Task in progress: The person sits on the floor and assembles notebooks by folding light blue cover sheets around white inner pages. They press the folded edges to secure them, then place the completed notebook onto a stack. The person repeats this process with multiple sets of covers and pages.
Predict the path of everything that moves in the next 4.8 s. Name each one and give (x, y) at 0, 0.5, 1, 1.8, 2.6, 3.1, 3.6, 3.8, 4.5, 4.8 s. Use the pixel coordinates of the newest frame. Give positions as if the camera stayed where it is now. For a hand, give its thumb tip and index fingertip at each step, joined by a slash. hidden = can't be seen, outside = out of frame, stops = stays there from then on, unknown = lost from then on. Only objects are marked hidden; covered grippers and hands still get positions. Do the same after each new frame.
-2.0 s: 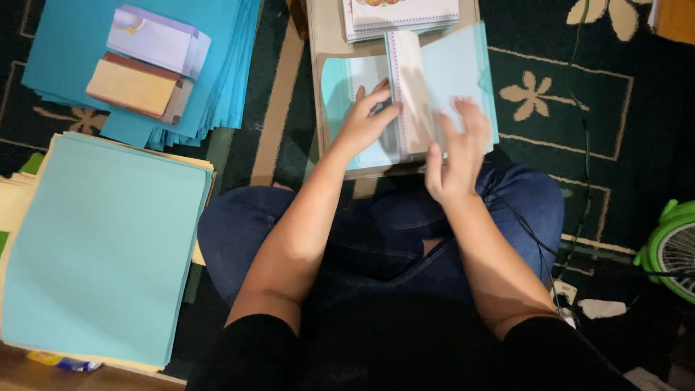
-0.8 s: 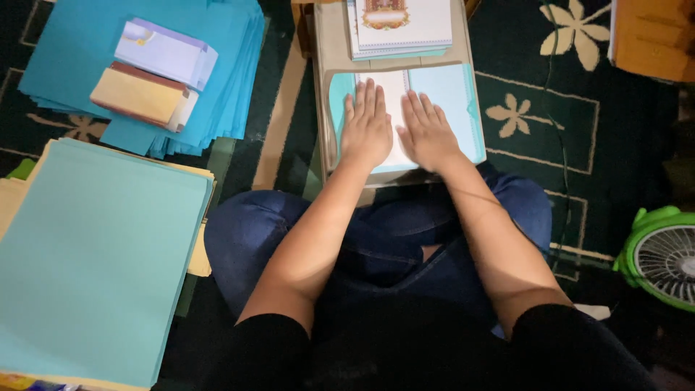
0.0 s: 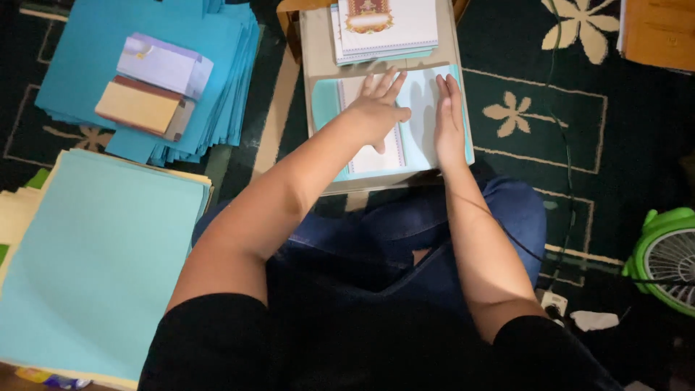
white and teal folding card: (371, 126) (364, 109) (366, 126) (366, 129) (365, 127) (366, 127) (367, 123) (358, 124) stops
left hand: (374, 152)/(396, 123) (329, 87)/(328, 77) (379, 124)/(380, 101) (373, 123)/(367, 95) (374, 124)/(369, 94) (369, 126)/(369, 116) (381, 124)/(392, 128) (375, 121)/(383, 114) (366, 119)/(361, 96) (388, 162)/(367, 116)
right hand: (448, 98)/(450, 78) (452, 96)/(430, 91) (407, 131)/(400, 103) (390, 126)/(380, 97) (400, 161)/(387, 134) (428, 116)/(412, 90) (417, 109)/(401, 106) (389, 125)/(387, 135) (375, 123)/(375, 91) (387, 135)/(393, 108)

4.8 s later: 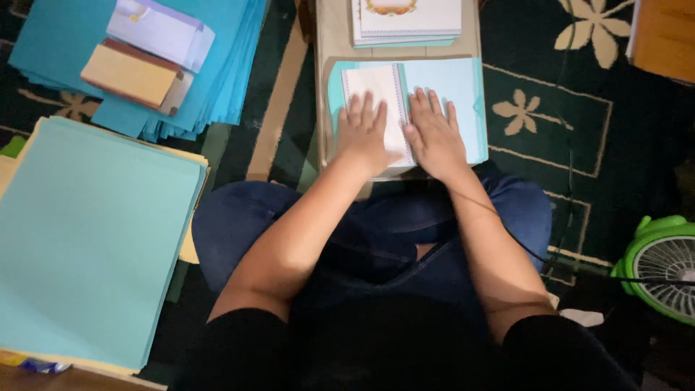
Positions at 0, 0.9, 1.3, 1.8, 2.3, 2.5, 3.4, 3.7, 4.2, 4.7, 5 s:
white and teal folding card: (378, 113) (427, 64) outside (411, 6) stops
white and teal folding card: hidden (352, 106) (352, 106) (352, 106) (352, 106) (408, 98) (406, 81) (417, 74) (382, 101) (366, 115) (354, 117)
left hand: (402, 154)/(383, 105) (372, 77)/(378, 71) (373, 94)/(378, 85) (418, 135)/(421, 105) (423, 141)/(420, 105) (423, 141)/(420, 104) (415, 93)/(418, 101) (417, 111)/(404, 94) (390, 93)/(379, 45) (393, 107)/(393, 79) (392, 105)/(389, 76)
right hand: (406, 125)/(412, 98) (475, 88)/(470, 86) outside (477, 96)/(499, 82) (461, 115)/(478, 107) (467, 113)/(483, 110) (439, 115)/(424, 104) (489, 94)/(491, 76) (413, 127)/(412, 111) (414, 96)/(409, 68) (418, 126)/(411, 97)

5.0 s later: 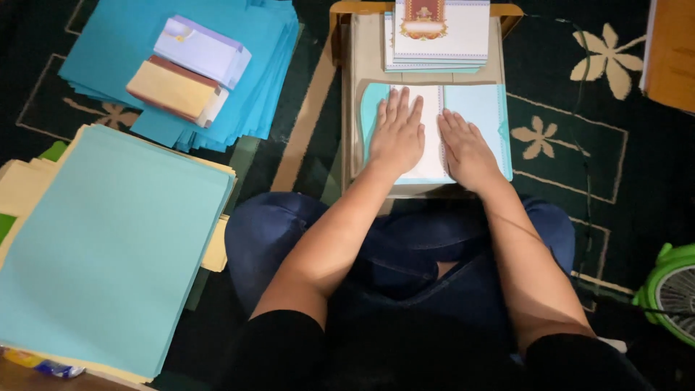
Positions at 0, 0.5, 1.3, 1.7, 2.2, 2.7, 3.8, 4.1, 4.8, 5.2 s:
white and teal folding card: (421, 133) (420, 132) (423, 128) (441, 123) (414, 131) (414, 133) (410, 132) (417, 130) (407, 133) (411, 133)
left hand: (423, 126)/(420, 100) (421, 125)/(419, 100) (407, 126)/(415, 84) (428, 99)/(424, 95) (405, 111)/(402, 70) (432, 128)/(429, 93) (420, 127)/(431, 124) (427, 131)/(443, 132) (422, 121)/(414, 101) (416, 125)/(413, 103)
right hand: (446, 146)/(440, 119) (445, 143)/(439, 115) (432, 142)/(433, 139) (484, 120)/(493, 115) (456, 141)/(454, 129) (440, 144)/(434, 142) (469, 162)/(469, 124) (471, 145)/(467, 121) (442, 151)/(437, 138) (429, 112)/(421, 87)

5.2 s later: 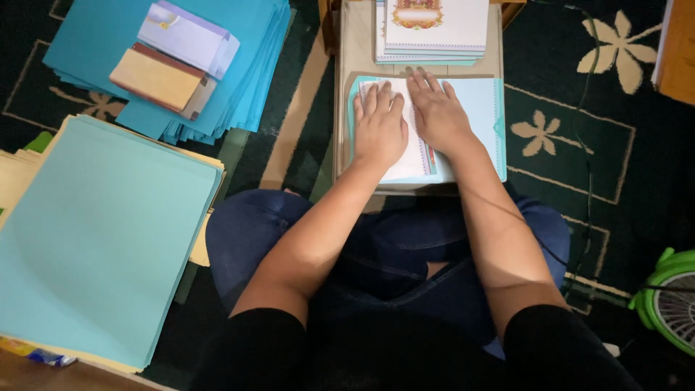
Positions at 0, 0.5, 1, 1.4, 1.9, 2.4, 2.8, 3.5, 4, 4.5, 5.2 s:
white and teal folding card: (400, 128) (395, 129) (399, 119) (455, 118) (443, 29) hidden hidden hidden hidden hidden hidden
stack of folded cards: (431, 54) (431, 54) (431, 54) (431, 54) (431, 54) (431, 26) (437, 91) (436, 101) (439, 96) (429, 33) (422, 35)
left hand: (403, 121)/(401, 98) (420, 174)/(411, 121) (400, 165)/(409, 154) (413, 117)/(423, 119) (408, 28)/outside (389, 31)/(381, 11) (393, 89)/(368, 42) (404, 109)/(383, 69) (400, 100)/(381, 75) (410, 31)/outside (412, 29)/(410, 4)
right hand: (417, 107)/(409, 81) (427, 162)/(418, 134) (467, 131)/(445, 117) (484, 123)/(484, 99) (489, 23)/(494, 11) (471, 21)/(475, 15) (473, 99)/(497, 74) (470, 115)/(520, 75) (475, 103)/(490, 72) (457, 25)/(458, 15) (423, 29)/(445, 6)

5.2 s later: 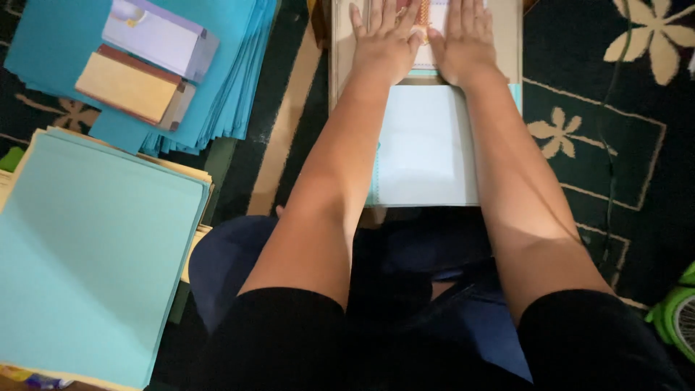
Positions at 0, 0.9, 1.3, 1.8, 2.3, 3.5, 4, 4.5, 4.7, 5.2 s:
white and teal folding card: (428, 146) (428, 140) (429, 141) (435, 148) (438, 148) (421, 151) (413, 154) (413, 154) (412, 153) (429, 117)
left hand: (419, 30)/outside (360, 131)/(339, 115) (365, 137)/(347, 130) (382, 138)/(379, 121) (464, 221)/(459, 170) (422, 158)/(423, 123) (415, 154)/(419, 123) (408, 161)/(415, 126) (420, 171)/(458, 144) (381, 130)/(377, 121)
right hand: (431, 29)/outside (510, 129)/(520, 124) (499, 136)/(522, 132) (497, 143)/(526, 136) (510, 144)/(531, 141) (444, 156)/(438, 137) (431, 186)/(436, 148) (437, 184)/(453, 164) (431, 184)/(430, 174) (469, 159)/(489, 129)

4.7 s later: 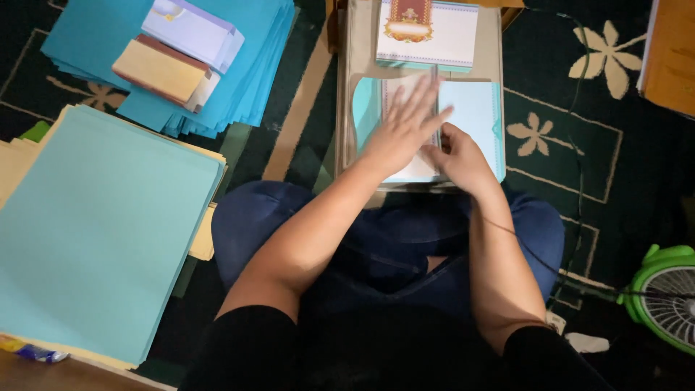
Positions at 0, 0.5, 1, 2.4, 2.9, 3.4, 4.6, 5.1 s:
white and teal folding card: (413, 126) (430, 88) (404, 126) (406, 128) (413, 125) (404, 129) stops
left hand: (421, 135)/(453, 108) (394, 85)/(389, 82) (417, 121)/(421, 103) (410, 124)/(418, 121) (423, 126)/(435, 132) (409, 126)/(417, 102) (406, 123)/(409, 97) (405, 115)/(393, 87)
right hand: (430, 147)/(428, 141) (461, 121)/(476, 100) (441, 136)/(442, 124) (450, 131)/(440, 119) (470, 117)/(461, 109) (436, 140)/(435, 133) (441, 179)/(435, 174) (444, 146)/(447, 130)

